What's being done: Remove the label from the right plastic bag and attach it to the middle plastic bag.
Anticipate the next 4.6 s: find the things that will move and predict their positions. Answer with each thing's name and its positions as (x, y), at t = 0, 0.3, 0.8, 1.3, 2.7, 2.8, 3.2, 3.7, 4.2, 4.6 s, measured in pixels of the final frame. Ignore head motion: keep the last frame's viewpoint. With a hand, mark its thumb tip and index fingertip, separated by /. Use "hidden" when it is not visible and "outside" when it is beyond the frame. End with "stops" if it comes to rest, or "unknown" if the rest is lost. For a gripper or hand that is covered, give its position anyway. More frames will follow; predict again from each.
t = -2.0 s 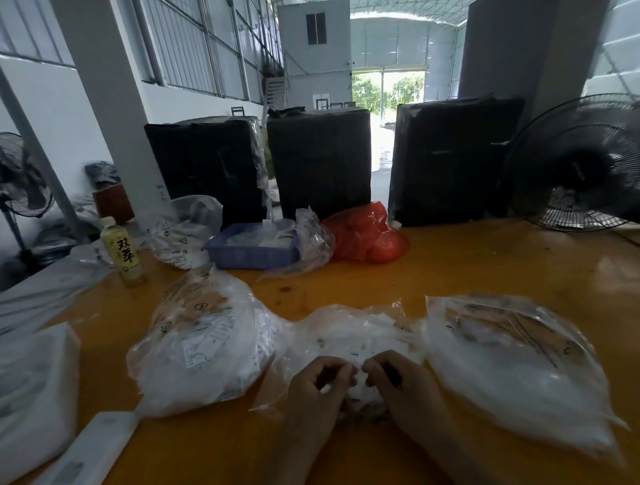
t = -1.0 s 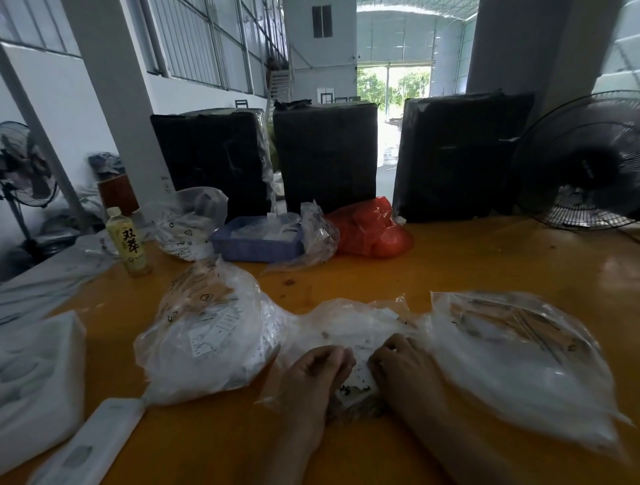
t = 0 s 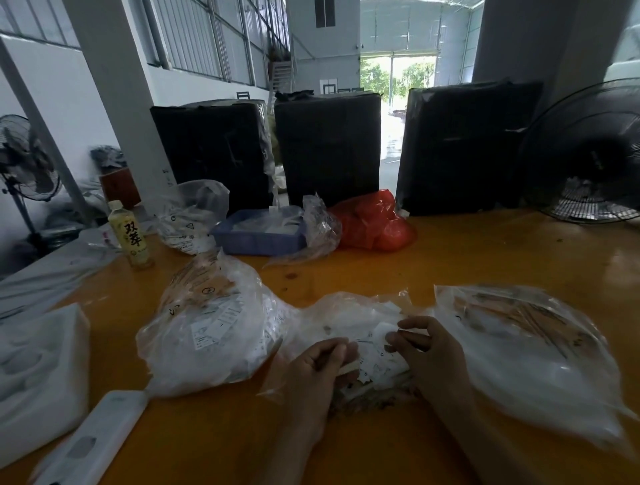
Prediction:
small clear plastic pouch: (350, 358) (350, 354) (353, 355) (356, 356) (357, 356) (356, 355) (357, 357) (338, 343) (224, 308) hidden
white printed label: (383, 335) (381, 336) (375, 336) (383, 335) (381, 338) (374, 345) (360, 355) (338, 343) (224, 308) hidden
left hand: (341, 347)/(347, 340) (342, 346)/(344, 341) (348, 347)/(348, 340) (358, 353)/(352, 343) (359, 351)/(355, 343) (357, 351)/(355, 343) (357, 351)/(354, 343) (342, 347)/(344, 333) (219, 317)/(219, 305) (222, 322)/(223, 299)
right hand: (388, 336)/(400, 321) (384, 345)/(386, 332) (382, 342)/(382, 327) (390, 338)/(380, 317) (380, 339)/(386, 320) (383, 340)/(385, 335) (366, 358)/(362, 348) (391, 337)/(385, 323) (511, 350)/(500, 353) (508, 353)/(498, 356)

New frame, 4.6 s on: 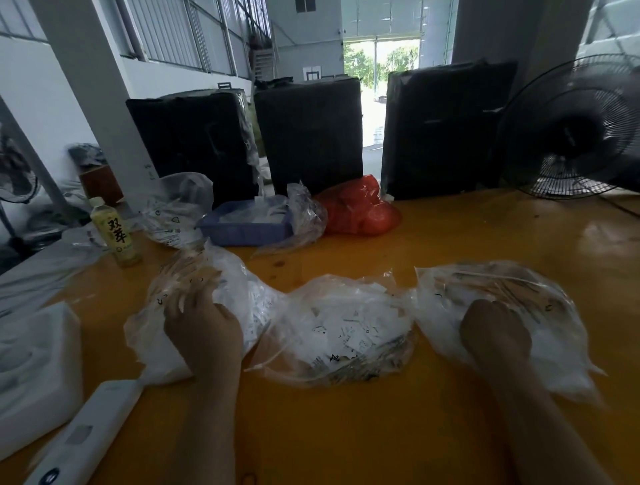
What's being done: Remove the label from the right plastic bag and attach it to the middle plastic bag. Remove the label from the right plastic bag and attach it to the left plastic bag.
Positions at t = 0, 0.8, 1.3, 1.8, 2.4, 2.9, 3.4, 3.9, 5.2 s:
small clear plastic pouch: hidden (351, 327) (328, 327) (329, 333) (335, 333) (334, 329) (339, 333) stops
white printed label: hidden hidden hidden hidden (377, 310) (372, 309) (371, 306) (366, 311) (358, 328)
left hand: (210, 309)/(210, 287) (347, 324)/(349, 319) (322, 325)/(322, 328) (326, 322)/(329, 328) (330, 335)/(332, 327) (330, 327)/(330, 319) (338, 330)/(339, 323) stops
right hand: (484, 323)/(475, 326) (364, 310)/(363, 309) (356, 325)/(352, 316) (351, 337)/(355, 321) (375, 305)/(379, 307) (375, 307)/(376, 308) (374, 307)/(376, 309) (368, 312)/(368, 314) (361, 332)/(364, 331)

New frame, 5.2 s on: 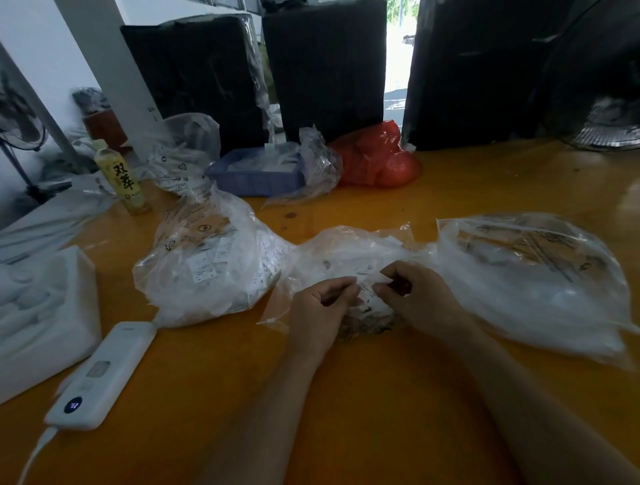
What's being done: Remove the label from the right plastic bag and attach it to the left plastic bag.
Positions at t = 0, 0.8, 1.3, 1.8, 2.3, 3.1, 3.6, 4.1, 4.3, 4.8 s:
small clear plastic pouch: (354, 287) (353, 286) (205, 232) hidden hidden hidden hidden hidden hidden hidden
white printed label: (372, 280) (357, 283) (205, 232) hidden hidden hidden hidden hidden hidden hidden
small clear plastic pouch: hidden hidden hidden hidden (369, 272) (361, 274) (358, 276) (359, 274) (360, 276) (349, 286)
left hand: (355, 283)/(354, 274) (358, 278)/(354, 267) (195, 240)/(190, 226) (215, 234)/(215, 217) (373, 271)/(360, 258) (360, 287)/(357, 267) (354, 276)/(356, 269) (365, 274)/(361, 268) (346, 274)/(349, 276) (342, 274)/(343, 272)
right hand: (374, 285)/(378, 284) (369, 285)/(370, 281) (511, 228)/(510, 243) (504, 249)/(502, 267) (377, 273)/(380, 267) (371, 269)/(369, 258) (372, 269)/(374, 251) (379, 262)/(367, 268) (378, 261)/(363, 272) (383, 272)/(383, 273)

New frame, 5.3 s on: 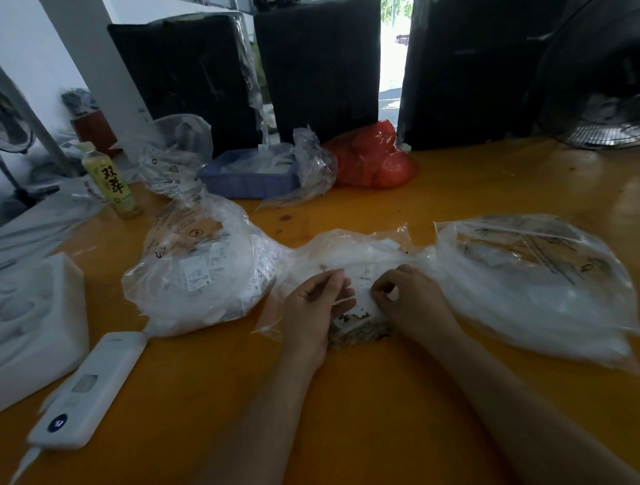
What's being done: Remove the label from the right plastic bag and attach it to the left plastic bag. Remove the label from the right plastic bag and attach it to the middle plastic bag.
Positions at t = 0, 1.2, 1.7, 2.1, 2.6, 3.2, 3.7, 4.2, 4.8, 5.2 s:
small clear plastic pouch: (345, 285) (356, 285) (360, 289) (361, 288) (353, 285) (254, 225) hidden hidden hidden hidden
white printed label: hidden (386, 263) (375, 279) (368, 285) (356, 283) (253, 225) (221, 254) (189, 283) stops
small clear plastic pouch: hidden hidden hidden hidden hidden hidden hidden (484, 247) (362, 275) (368, 282)
left hand: (340, 275)/(343, 270) (361, 284)/(353, 276) (365, 292)/(360, 280) (366, 291)/(362, 279) (357, 279)/(352, 273) (245, 242)/(239, 228) (206, 259)/(208, 242) (309, 243)/(312, 234) (354, 274)/(362, 274) (357, 284)/(361, 277)
right hand: (373, 288)/(372, 286) (400, 259)/(394, 254) (391, 267)/(382, 261) (378, 283)/(365, 270) (365, 283)/(360, 277) (468, 237)/(465, 235) (516, 261)/(511, 289) (493, 239)/(500, 266) (380, 264)/(362, 262) (386, 260)/(377, 270)

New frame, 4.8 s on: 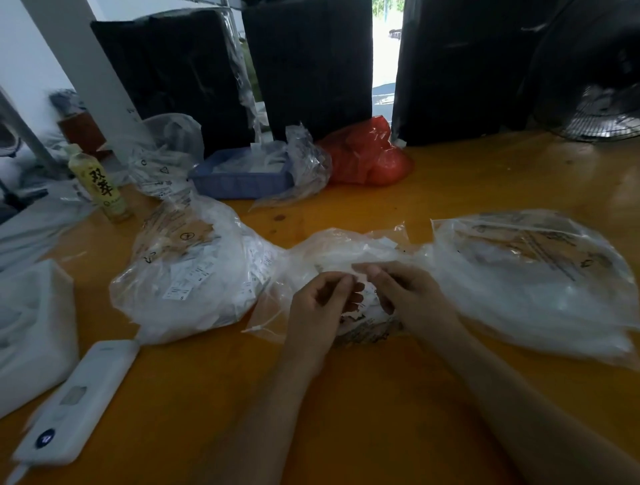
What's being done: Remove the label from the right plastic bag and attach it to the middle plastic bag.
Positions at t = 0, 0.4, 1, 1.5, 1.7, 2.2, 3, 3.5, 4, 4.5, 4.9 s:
small clear plastic pouch: (357, 277) (364, 283) (358, 285) (339, 283) (335, 281) (335, 280) (338, 280) (341, 283) (349, 286) stops
white printed label: hidden hidden hidden hidden hidden (368, 282) (380, 273) (387, 265) (370, 268) (370, 268) (367, 274)
left hand: (349, 276)/(358, 276) (353, 286)/(357, 279) (348, 282)/(356, 279) (337, 282)/(336, 273) (329, 274)/(327, 267) (333, 278)/(329, 273) (336, 280)/(333, 273) (338, 280)/(338, 276) (349, 282)/(348, 277) stops
right hand: (375, 265)/(357, 263) (382, 260)/(373, 271) (365, 279)/(367, 282) (375, 282)/(371, 268) (359, 310)/(354, 284) (374, 266)/(372, 279) (377, 278)/(379, 260) (393, 260)/(395, 262) (380, 268)/(385, 262) (381, 268)/(387, 262) (376, 273)/(383, 266)

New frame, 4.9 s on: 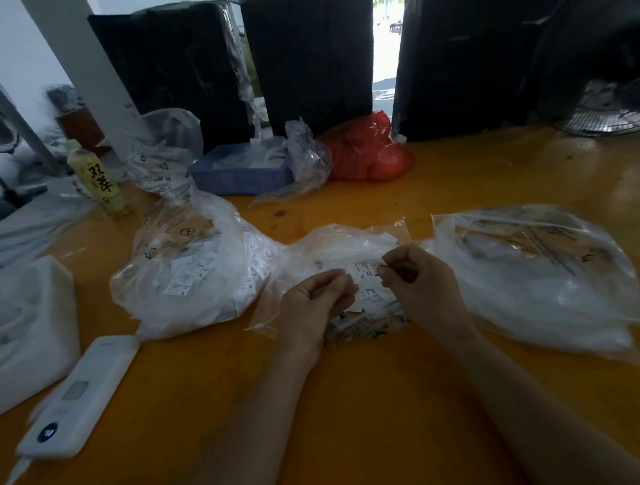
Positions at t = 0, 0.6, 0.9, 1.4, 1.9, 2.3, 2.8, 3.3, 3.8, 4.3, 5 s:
white printed label: (367, 269) (353, 278) (341, 275) (276, 274) (206, 272) stops
small clear plastic pouch: hidden hidden hidden hidden (419, 235) (359, 277) (355, 280) (351, 274) (351, 275) (334, 271) (348, 284)
left hand: (348, 276)/(347, 270) (351, 274)/(348, 268) (345, 272)/(345, 261) (204, 259)/(205, 251) (313, 240)/(317, 231) (351, 273)/(360, 264) (341, 269)/(351, 269) (336, 265)/(341, 269) (341, 267)/(348, 264) (328, 268)/(331, 262) (346, 275)/(344, 270)
right hand: (377, 268)/(383, 261) (361, 282)/(357, 275) (382, 262)/(381, 255) (495, 268)/(491, 277) (433, 228)/(427, 238) (368, 268)/(359, 273) (369, 265)/(361, 280) (369, 260)/(356, 268) (361, 275)/(357, 280) (365, 287)/(365, 262) (394, 249)/(389, 253)

